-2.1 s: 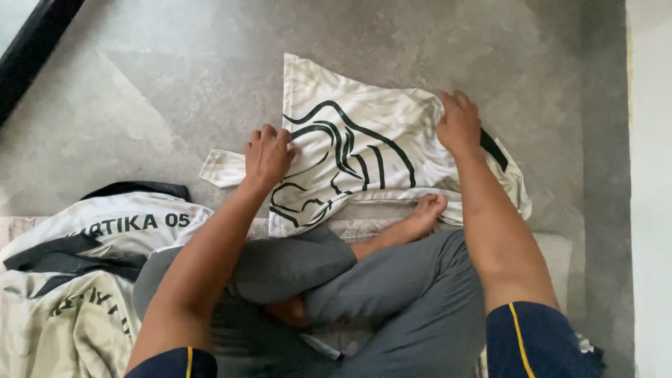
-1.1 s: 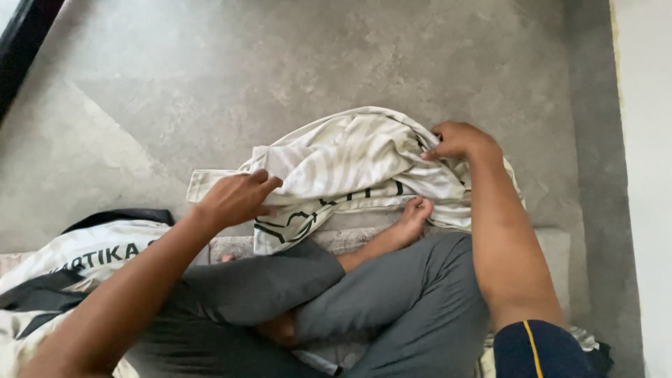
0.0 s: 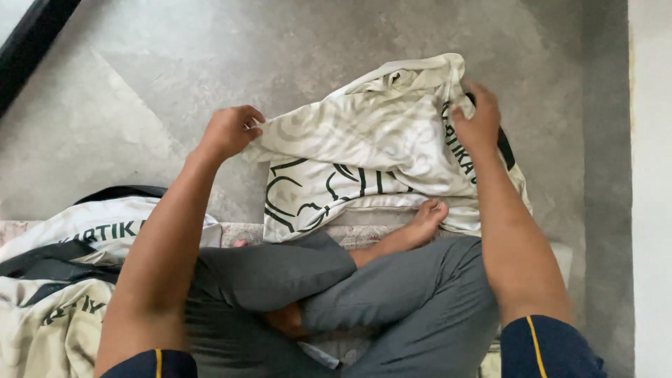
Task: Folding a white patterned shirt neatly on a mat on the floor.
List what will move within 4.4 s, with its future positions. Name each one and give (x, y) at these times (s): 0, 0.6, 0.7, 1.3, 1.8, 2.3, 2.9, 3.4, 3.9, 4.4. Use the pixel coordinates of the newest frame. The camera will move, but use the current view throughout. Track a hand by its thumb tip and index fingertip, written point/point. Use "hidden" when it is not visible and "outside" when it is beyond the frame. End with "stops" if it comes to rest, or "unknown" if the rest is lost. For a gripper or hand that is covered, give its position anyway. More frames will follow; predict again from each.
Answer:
white patterned long-sleeve shirt with black collar: (383, 152) (387, 152) (387, 150) (396, 146) (380, 113) (380, 117) (364, 117) (363, 119) (369, 123) (366, 117)
left hand: (259, 133)/(262, 121) (282, 126)/(262, 92) (286, 124)/(263, 96) (296, 160)/(301, 153) (257, 48)/(240, 22) (281, 158)/(279, 104) (250, 198)/(253, 184) (245, 198)/(239, 188) (211, 172)/(211, 163) (199, 158)/(197, 156)
right hand: (455, 105)/(471, 83) (432, 134)/(454, 111) (431, 138)/(446, 121) (409, 98)/(401, 75) (435, 18)/outside (413, 136)/(417, 102) (405, 212)/(410, 192) (409, 207)/(414, 196) (431, 202)/(444, 181) (519, 169)/(528, 157)

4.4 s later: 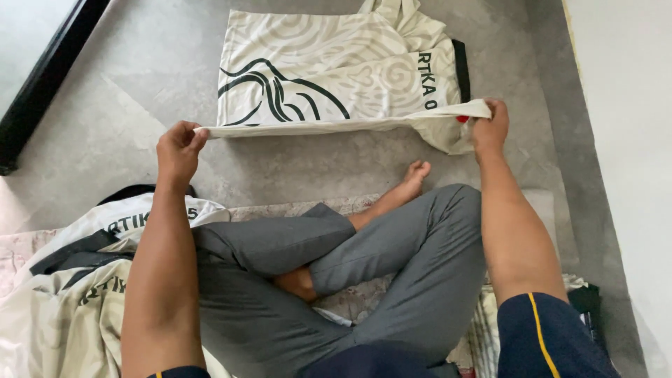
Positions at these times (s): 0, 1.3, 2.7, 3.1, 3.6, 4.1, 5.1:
white patterned long-sleeve shirt with black collar: (341, 79) (335, 83) (331, 93) stops
left hand: (204, 132)/(202, 131) (203, 111)/(202, 117) (205, 125)/(199, 117) (219, 144)/(197, 129) (214, 167)/(205, 165) (218, 148)/(205, 132) (225, 143)/(200, 131)
right hand: (482, 111)/(488, 99) (453, 51)/(472, 7) (456, 101)/(449, 95) (452, 94)/(452, 82) (453, 136)/(449, 131) (453, 115)/(455, 115) (458, 116)/(463, 115)

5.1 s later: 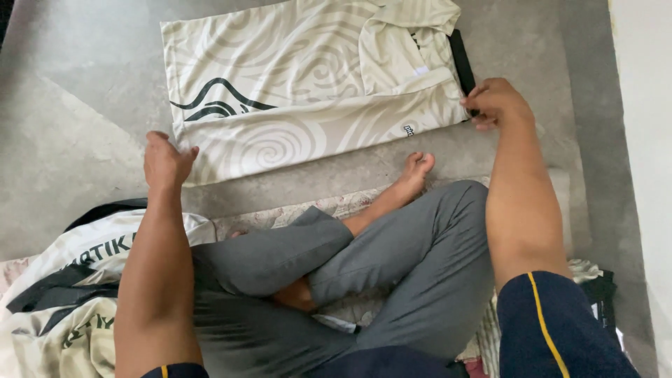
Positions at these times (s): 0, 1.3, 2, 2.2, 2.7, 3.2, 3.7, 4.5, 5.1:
white patterned long-sleeve shirt with black collar: (315, 88) (319, 90) (322, 98) (323, 97) (323, 91) (325, 89) (335, 88) (339, 93) (320, 97)
left hand: (195, 151)/(163, 140) (191, 183)/(188, 195) (201, 184)/(194, 185) (200, 158)/(168, 156) (225, 131)/(202, 103) (276, 134)/(281, 112) (404, 85)/(426, 62) (320, 61)/(309, 42) (238, 176)/(240, 141)
right hand: (465, 103)/(470, 99) (464, 116)/(472, 119) (448, 106)/(456, 95) (457, 94)/(460, 89) (423, 77)/(437, 61) (449, 92)/(445, 87) (441, 100)/(438, 105) (447, 106)/(444, 92) (434, 111)/(432, 106)

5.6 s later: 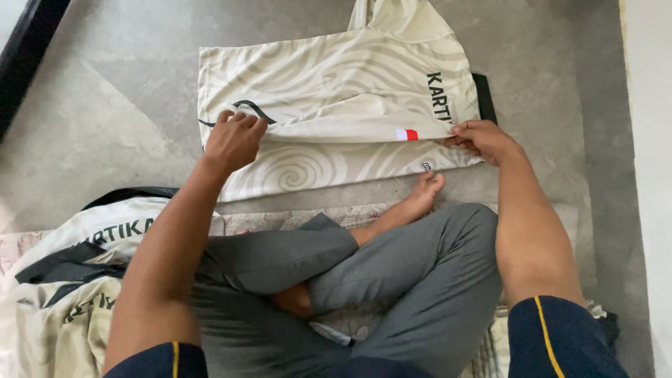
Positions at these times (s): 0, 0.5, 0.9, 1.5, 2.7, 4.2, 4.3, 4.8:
left hand: (252, 139)/(258, 130) (231, 166)/(213, 148) (227, 155)/(217, 148) (230, 161)/(216, 153) (219, 179)/(212, 167) (240, 161)/(230, 145) (244, 168)/(237, 153) (240, 170)/(234, 151)
right hand: (452, 131)/(450, 133) (453, 132)/(448, 136) (455, 129)/(449, 133) (455, 131)/(450, 133) (470, 153)/(466, 149) (459, 135)/(461, 132) (463, 131)/(464, 133) (458, 143)/(458, 144)

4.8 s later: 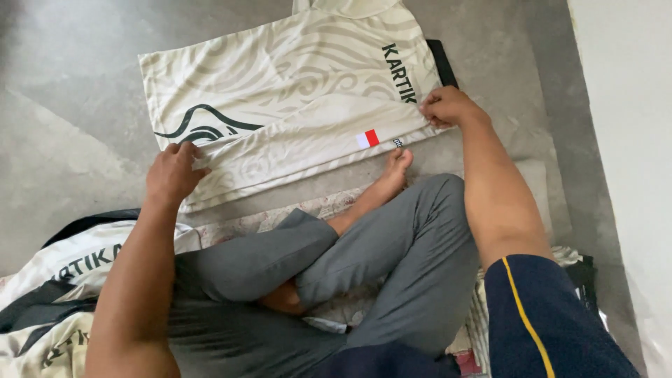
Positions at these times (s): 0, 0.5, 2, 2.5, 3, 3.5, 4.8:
white patterned long-sleeve shirt with black collar: (294, 107) (303, 108) (294, 91) (304, 122) (298, 124) (306, 133) (310, 139)
left hand: (205, 175)/(194, 157) (203, 181)/(191, 169) (135, 54)/(136, 53) (180, 160)/(173, 132) (176, 141)/(171, 138) (173, 153)/(170, 148) (182, 158)/(179, 152)
right hand: (423, 113)/(423, 113) (431, 116)/(430, 120) outside (402, 58)/(406, 35) (373, 37)/(367, 32) (334, 97)/(335, 59) (339, 129)/(336, 99)

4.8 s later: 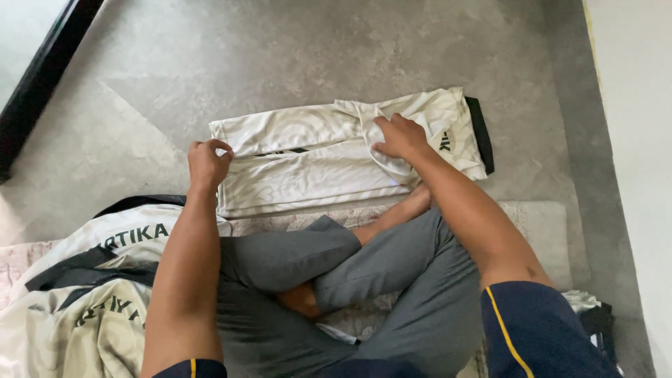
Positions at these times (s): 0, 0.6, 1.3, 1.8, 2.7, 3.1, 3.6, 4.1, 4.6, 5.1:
left hand: (230, 155)/(229, 149) (228, 158)/(221, 142) (224, 148)/(198, 141) (213, 153)/(197, 141) (225, 138)/(210, 135) (221, 131)/(210, 132) (220, 126)/(216, 125) (221, 134)/(202, 123) (228, 157)/(212, 160) (221, 170)/(216, 164)
right hand: (375, 145)/(376, 120) (391, 165)/(381, 164) (441, 122)/(447, 110) (464, 120)/(462, 118) (465, 98)/(465, 87) (465, 94)/(464, 92) (462, 95)/(459, 94) (470, 102)/(475, 94) (418, 127)/(420, 124) (388, 152)/(386, 147)

